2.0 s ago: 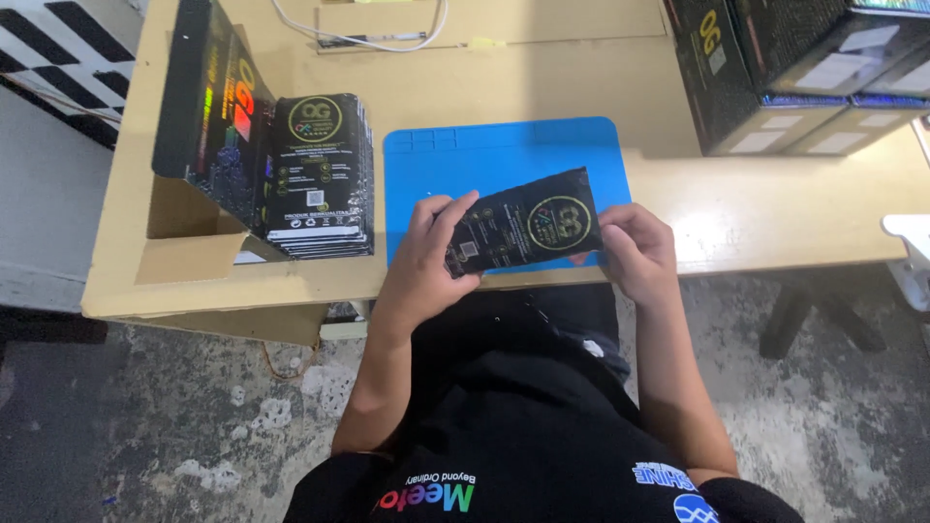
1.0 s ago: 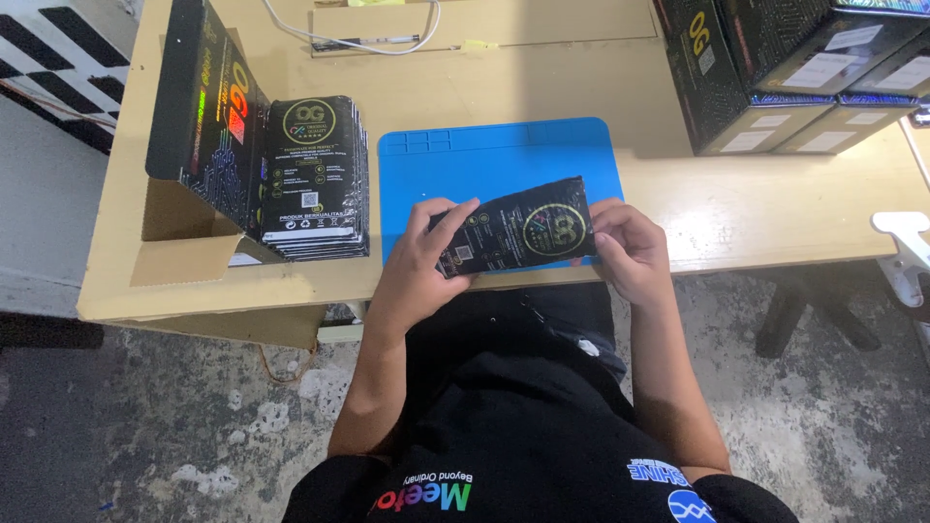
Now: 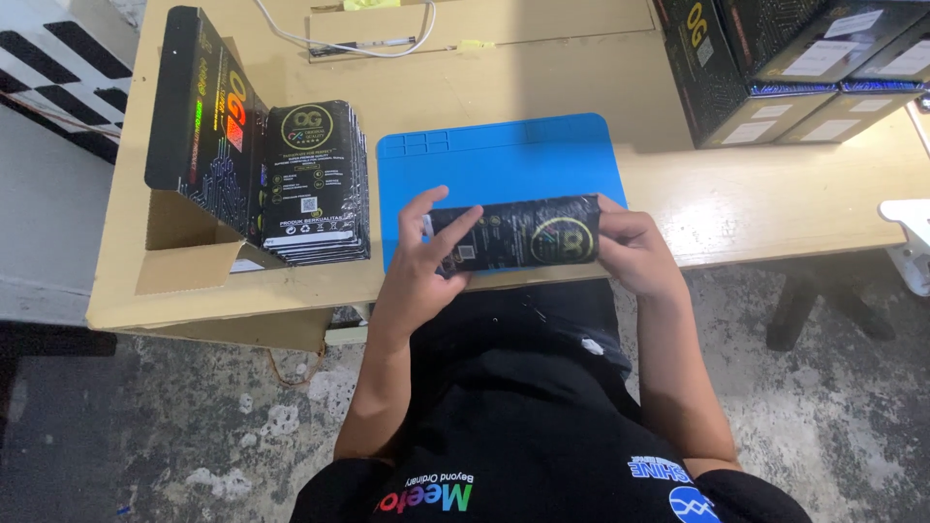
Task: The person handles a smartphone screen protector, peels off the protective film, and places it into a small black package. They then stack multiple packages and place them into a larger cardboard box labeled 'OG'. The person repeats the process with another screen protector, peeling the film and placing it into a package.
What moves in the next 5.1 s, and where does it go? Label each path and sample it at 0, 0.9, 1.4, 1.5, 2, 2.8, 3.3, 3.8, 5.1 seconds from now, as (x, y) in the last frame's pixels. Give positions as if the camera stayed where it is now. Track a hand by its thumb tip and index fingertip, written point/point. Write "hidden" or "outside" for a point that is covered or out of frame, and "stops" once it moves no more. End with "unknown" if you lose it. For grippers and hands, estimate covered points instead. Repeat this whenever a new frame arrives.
black OG plastic sleeve: (514, 235) (478, 198) (459, 245) stops
smartphone screen panel: hidden (632, 137) (542, 234) (542, 234) (528, 234) (521, 221) (484, 193) stops
clear printed protective film: hidden (632, 137) (542, 234) (542, 234) (528, 234) (521, 221) (482, 210) (491, 260) (492, 260)
left hand: (469, 267)/(481, 210) (475, 252)/(449, 185) (472, 270)/(470, 256) (473, 276)/(471, 261) (474, 268)/(474, 258) (466, 257)/(469, 260) (438, 240)/(445, 237) (417, 237)/(427, 231) (418, 229)/(431, 216)
right hand: (574, 240)/(565, 244) (683, 170)/(663, 172) (601, 223)/(589, 225) (601, 223)/(587, 222) (608, 213)/(606, 192) (600, 198)/(599, 200) (527, 234)/(529, 237) (556, 280)/(566, 278) (562, 268)/(568, 268)

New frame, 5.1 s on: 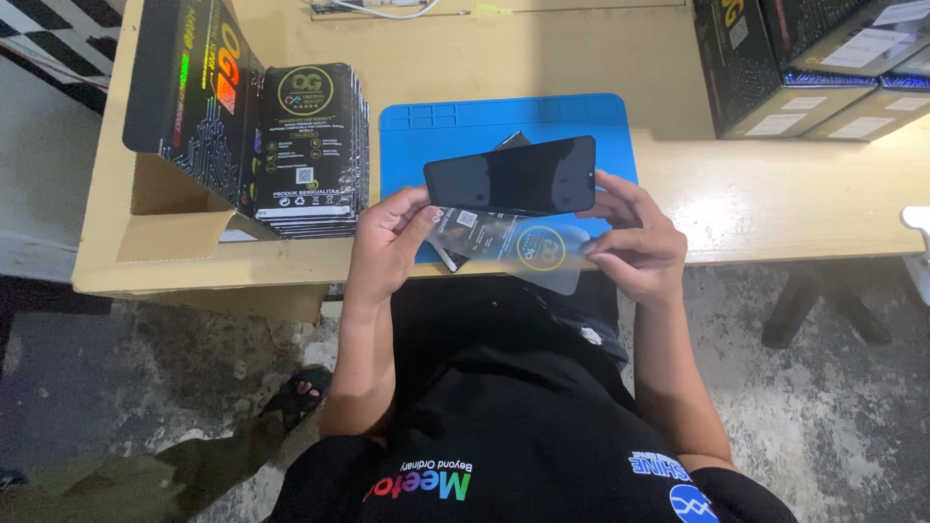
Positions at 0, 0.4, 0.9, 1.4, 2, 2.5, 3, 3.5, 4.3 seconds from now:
clear printed protective film: (511, 244) (515, 231) (514, 227) (512, 234) (514, 235) (514, 229) (513, 220) (514, 226) (518, 237)
left hand: (435, 207)/(450, 194) (441, 209)/(452, 192) (440, 217)/(443, 194) (443, 217)/(449, 194) (445, 219)/(451, 196) (439, 224)/(442, 204) (447, 226)/(450, 218) (442, 229)/(445, 214) (448, 227)/(454, 204)
right hand: (584, 258)/(591, 257) (588, 238)/(589, 238) (587, 236)/(588, 235) (587, 237)/(587, 237) (592, 235)/(591, 237) (596, 231)/(595, 229) (599, 230)/(597, 227) (601, 229)/(599, 230) (597, 236)/(596, 236)

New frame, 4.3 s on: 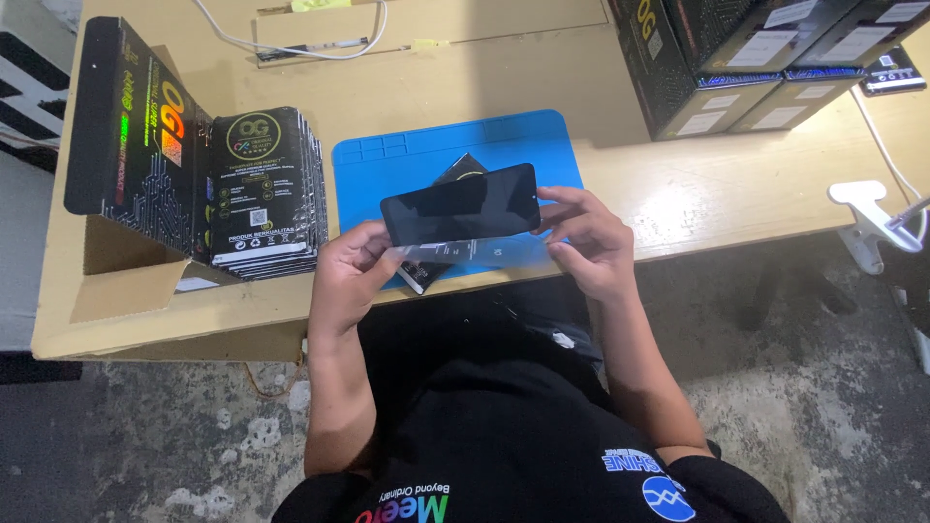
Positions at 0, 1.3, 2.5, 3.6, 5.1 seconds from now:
smartphone screen panel: (461, 208) (462, 207) (471, 229) (472, 237) (501, 226)
clear printed protective film: (472, 253) (467, 240) (473, 233) (473, 245) (504, 240)
left hand: (405, 250)/(408, 228) (399, 258)/(402, 236) (411, 268)/(400, 231) (402, 251)/(397, 273) (361, 235)/(390, 249)
right hand: (545, 243)/(545, 244) (549, 234)/(549, 237) (555, 234)/(551, 237) (555, 226)/(550, 229) (648, 190)/(653, 207)

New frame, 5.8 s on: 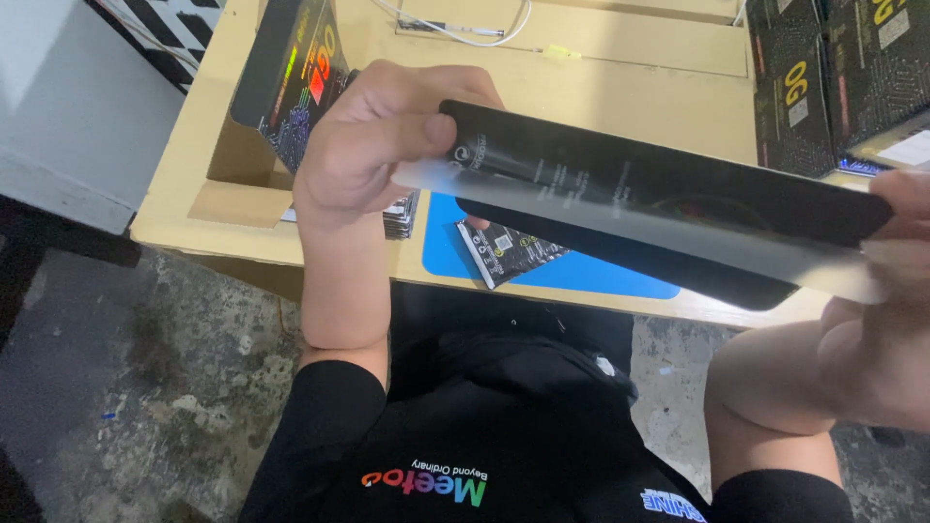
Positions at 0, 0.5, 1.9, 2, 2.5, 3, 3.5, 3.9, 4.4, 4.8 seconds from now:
smartphone screen panel: (657, 200) (623, 240) (622, 215) (622, 216) (613, 221) (612, 221) (616, 219) (629, 174) (614, 213) (595, 193)
clear printed protective film: (645, 218) (601, 259) (612, 226) (611, 226) (601, 233) (600, 231) (609, 230) (637, 165) (626, 217) (597, 193)
left hand: (456, 132)/(495, 161) (444, 143)/(494, 162) (469, 159)/(508, 178) (466, 159)/(502, 177) (459, 156)/(496, 170) (459, 159)/(494, 176) (462, 159)/(504, 171) (518, 153)/(493, 188) (529, 187)/(481, 209) (521, 181)/(485, 209)
right hand: (911, 251)/(853, 251) (825, 347)/(811, 333) (816, 246)/(805, 268) (812, 243)/(802, 271) (813, 259)/(795, 280) (806, 254)/(791, 280) (812, 251)/(798, 280) (794, 139)/(792, 150) (755, 212)/(748, 227) (735, 201)/(739, 210)

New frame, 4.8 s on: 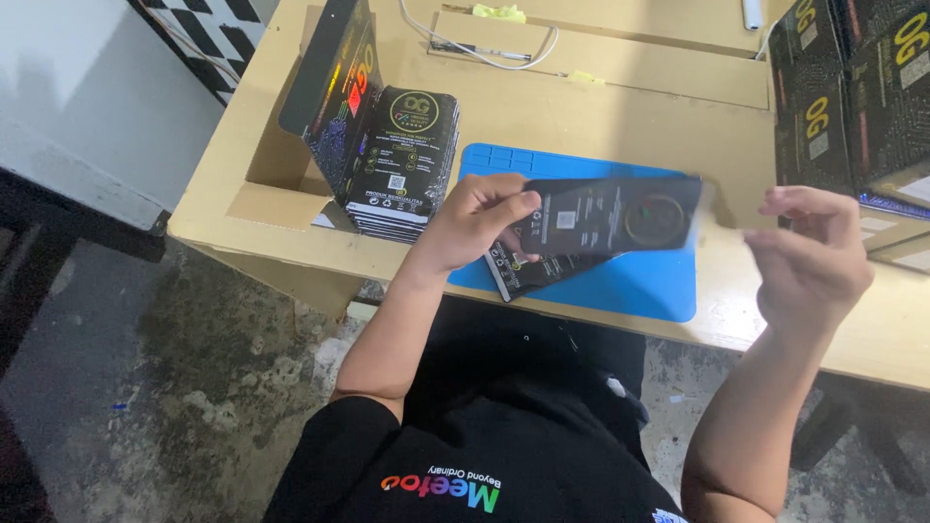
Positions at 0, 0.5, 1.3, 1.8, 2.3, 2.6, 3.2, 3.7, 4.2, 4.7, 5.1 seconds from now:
smartphone screen panel: (607, 215) (525, 91) (593, 179) (573, 171) (580, 178) (588, 181) (589, 181) (562, 219) (540, 241) (555, 223) (576, 196)
clear printed protective film: (610, 215) (525, 91) (593, 179) (573, 171) (580, 178) (588, 181) (589, 181) (562, 219) (540, 241) (555, 223) (576, 196)
left hand: (537, 200)/(501, 225) (477, 196)/(481, 161) (543, 230)/(553, 212) (542, 238)/(534, 215) (550, 244)/(542, 220) (554, 244)/(546, 222) (557, 248)/(547, 223) (532, 232)/(532, 201) (487, 200)/(501, 171) (491, 216)/(501, 163) (564, 262)/(564, 193)
right hand: (746, 230)/(750, 239) (631, 308)/(624, 259) (675, 222)/(687, 162) (544, 251)/(547, 217) (557, 239)/(550, 237) (574, 232)/(555, 240) (591, 232)/(560, 219) (573, 257)/(564, 250) (565, 271)/(556, 269) (573, 257)/(562, 247) (557, 252)/(561, 223)

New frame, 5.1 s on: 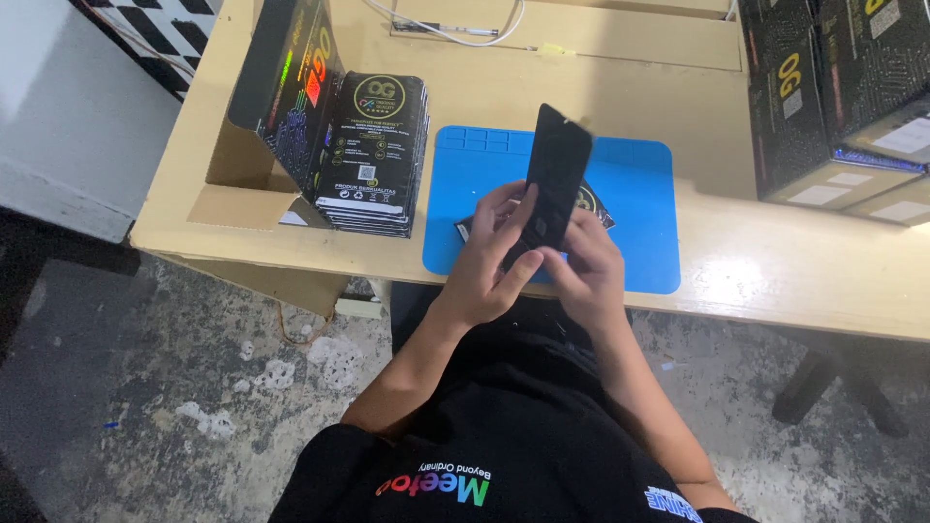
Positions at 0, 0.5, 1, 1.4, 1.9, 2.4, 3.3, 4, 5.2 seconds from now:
smartphone screen panel: (551, 189) (489, 164) (482, 167) (493, 173) (494, 173) (487, 172) (482, 172) (473, 168) (499, 181)
left hand: (544, 258)/(538, 187) (478, 219)/(486, 172) (476, 221)/(483, 165) (480, 223)/(488, 169) (488, 227)/(493, 171) (484, 227)/(486, 171) (483, 235)/(490, 176) (480, 226)/(470, 166) (491, 260)/(499, 190)
right hand: (536, 247)/(538, 217) (498, 276)/(495, 230) (504, 298)/(484, 264) (510, 301)/(486, 265) (518, 302)/(491, 263) (523, 287)/(500, 258) (511, 297)/(487, 274) (508, 325)/(486, 306) (528, 305)/(524, 293)

